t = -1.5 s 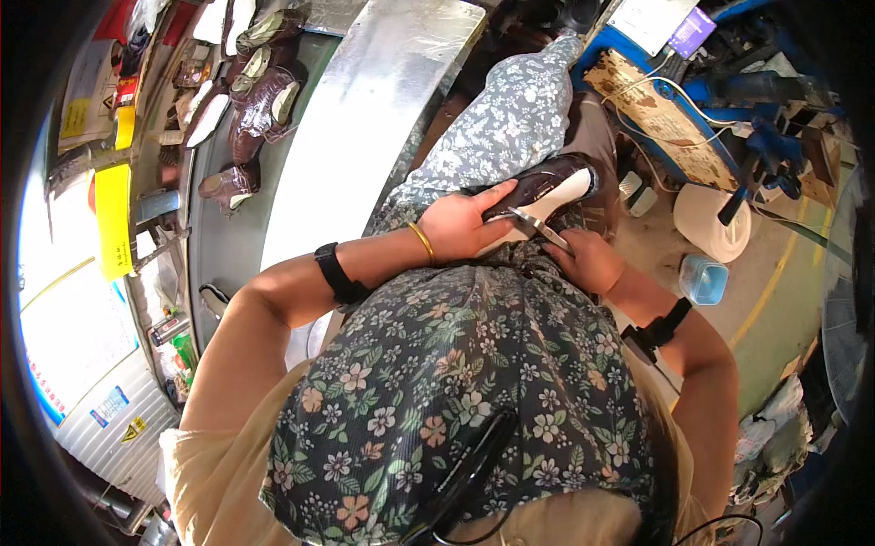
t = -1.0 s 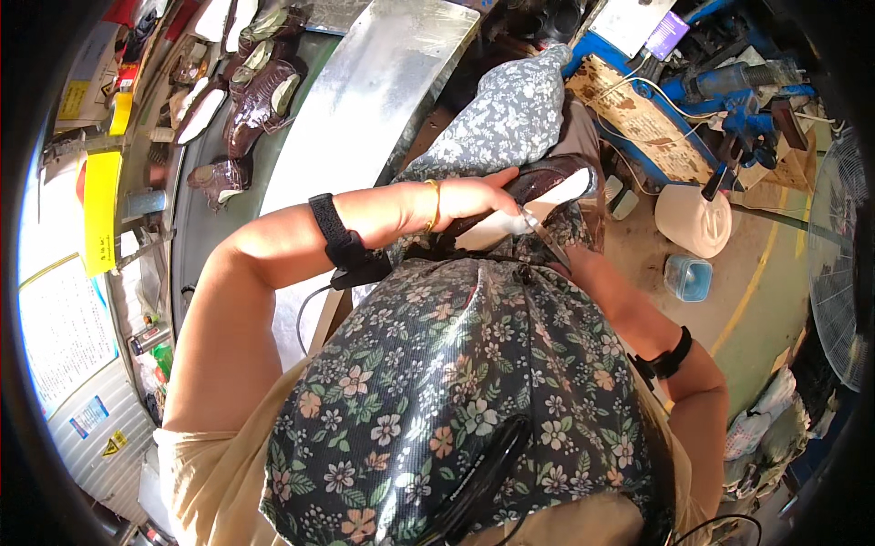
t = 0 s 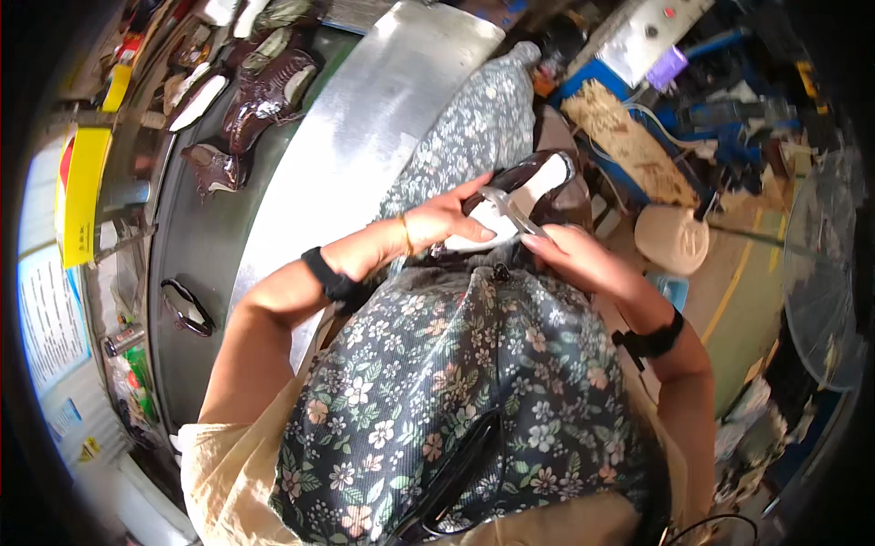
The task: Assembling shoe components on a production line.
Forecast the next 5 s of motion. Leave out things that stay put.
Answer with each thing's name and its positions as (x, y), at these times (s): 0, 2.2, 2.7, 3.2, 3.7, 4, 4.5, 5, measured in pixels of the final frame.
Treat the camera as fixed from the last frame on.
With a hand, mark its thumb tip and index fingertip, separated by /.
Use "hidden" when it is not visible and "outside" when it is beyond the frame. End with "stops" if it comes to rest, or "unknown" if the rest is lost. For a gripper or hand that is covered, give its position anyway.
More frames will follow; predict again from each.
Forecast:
metal lasting pliers: (511, 213) (392, 68) stops
brown shoe with white insole: (509, 199) (810, 130) (806, 125) (803, 117) (806, 89) (807, 132) stops
brown shoe with white insole: (284, 14) (284, 14) (284, 14) (284, 14) (250, 45) (282, 16) (253, 35) (206, 26)
brown shoe with white insole: (250, 16) (250, 16) (250, 16) (250, 16) (250, 16) outside stops
left hand: (490, 239)/(492, 180) (475, 216)/(498, 190) (476, 198)/(494, 172) (327, 91)/(319, 66) (305, 34)/(298, 8) (264, 23)/(238, 2) (303, 25)/outside (202, 40)/outside
right hand: (529, 239)/(542, 254) (798, 147)/(814, 132) (785, 133)/(802, 119) (793, 131)/(807, 115) (795, 112)/(800, 91) (578, 125)/(577, 109) (580, 202)/(578, 193) (493, 45)/(489, 9)

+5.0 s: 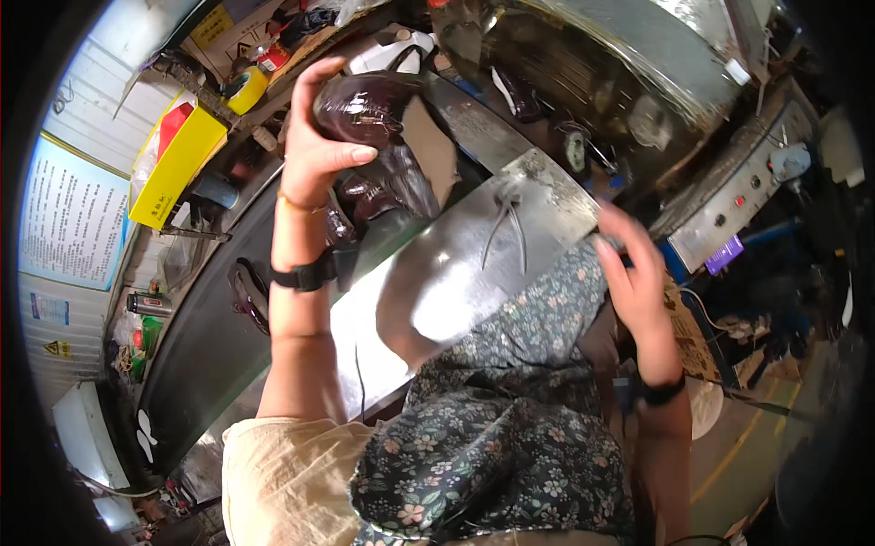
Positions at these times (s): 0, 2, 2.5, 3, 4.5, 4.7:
brown shoe with white insole: (390, 136) (563, 337) (551, 322) (561, 326) (547, 398) (547, 395)
left hand: (382, 148)/(363, 69) (567, 312)/(563, 257) (553, 278)/(535, 276) (540, 279)/(545, 265) (560, 404)/(571, 391) (563, 405)/(572, 390)
right hand: (600, 254)/(608, 222) (576, 354)/(582, 323) (567, 322)/(564, 301) (572, 337)/(574, 304) (582, 382)/(583, 375) (586, 374)/(586, 370)

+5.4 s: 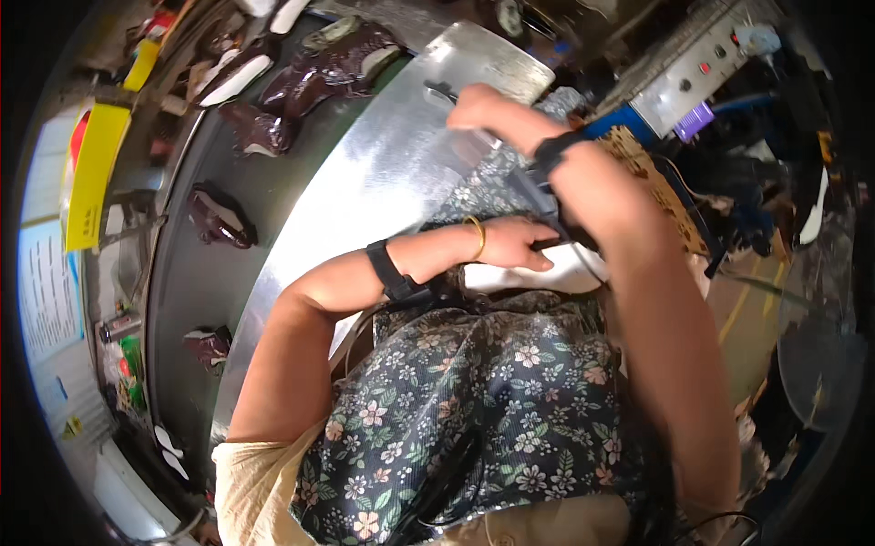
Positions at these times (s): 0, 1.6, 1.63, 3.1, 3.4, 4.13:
metal lasting pliers: (446, 96) (596, 313) (600, 319) (448, 122) (439, 120) (439, 120)
brown shoe with white insole: (530, 270) (534, 275) (533, 274) (524, 268) (530, 251) (400, 140)
left hand: (547, 269)/(553, 240) (570, 270)/(562, 252) (570, 270)/(562, 252) (462, 283)/(477, 240) (474, 265)/(482, 211) (402, 196)/(358, 156)
right hand: (456, 125)/(464, 118) (595, 342)/(607, 328) (596, 344)/(606, 334) (456, 136)/(458, 118) (568, 231)/(565, 237) (794, 212)/(812, 206)

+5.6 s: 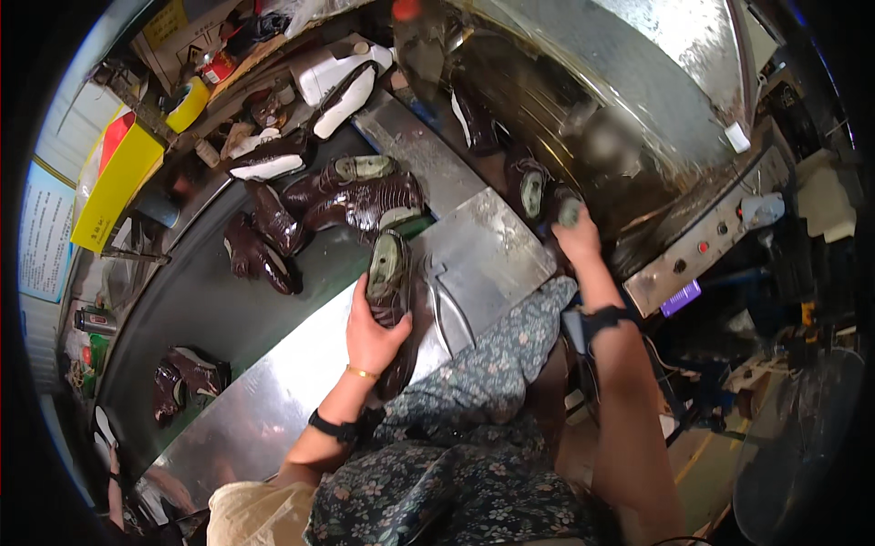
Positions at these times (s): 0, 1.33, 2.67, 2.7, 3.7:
brown shoe with white insole: (565, 207) (534, 164) stops
brown shoe with white insole: (391, 303) (512, 402) (783, 385) (784, 380) (791, 344)
left hand: (406, 317)/(364, 279) (515, 352)/(512, 315) unknown
right hand: (552, 226)/(576, 203) (554, 366)/(533, 361) (773, 393)/(790, 379) (776, 389)/(792, 374) (774, 352)/(794, 339)

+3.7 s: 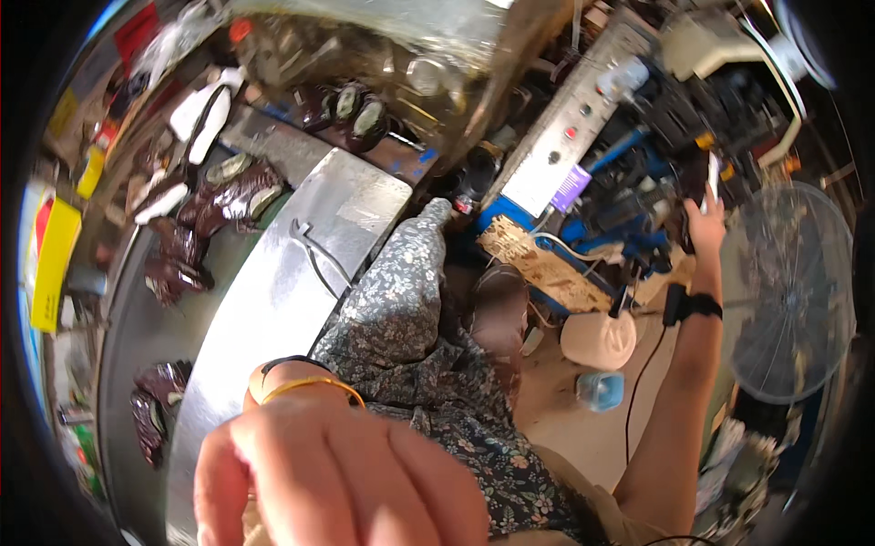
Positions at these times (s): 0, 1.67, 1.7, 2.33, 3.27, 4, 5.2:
brown shoe with white insole: (706, 188) hidden hidden hidden (715, 209) (405, 345) (413, 135)
brown shoe with white insole: (241, 198) (241, 198) (241, 198) (241, 198) (241, 198) (241, 198) (335, 260)
left hand: (238, 526)/outside (280, 172)/(304, 168) (283, 173)/(306, 168) (307, 178)/(327, 167) (364, 300)/(397, 296) (350, 324)/(343, 274) (284, 291)/(325, 299)
right hand: (689, 202)/(709, 184) (323, 121)/(343, 90) (322, 120)/(340, 90) (317, 131)/(314, 121) (679, 236)/(712, 222) (477, 339)/(447, 323) (394, 233)/(408, 177)

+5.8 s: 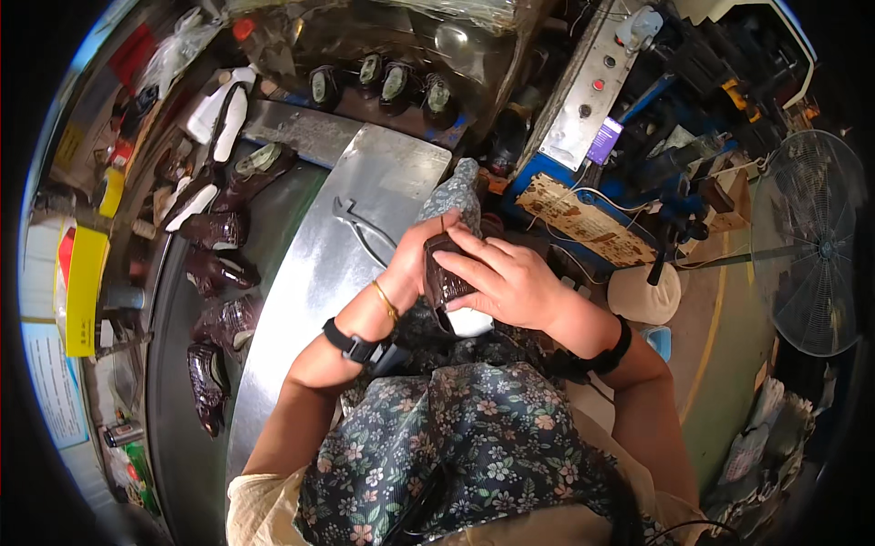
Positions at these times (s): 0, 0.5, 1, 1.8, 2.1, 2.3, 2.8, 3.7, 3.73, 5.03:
brown shoe with white insole: (454, 284) (474, 282) (452, 287) (458, 284) (439, 279) (419, 279) (433, 265) (751, 152) (752, 150) hidden
left hand: (446, 208)/(460, 231) (462, 248)/(452, 214) (449, 252)/(437, 223) (460, 249)/(453, 221) (410, 228)/(416, 235) (410, 243)/(397, 246) (397, 231)/(427, 228) (410, 295)/(415, 293) (412, 295)/(416, 292) (230, 138)/(214, 125)
right hand: (460, 296)/(441, 257) (462, 264)/(461, 231) (488, 254)/(449, 265) (470, 274)/(475, 250) (451, 257)/(449, 247) (426, 271)/(452, 248) (444, 249)/(441, 226) (740, 172)/(749, 149) (739, 171)/(748, 148) (677, 186)/(686, 163)

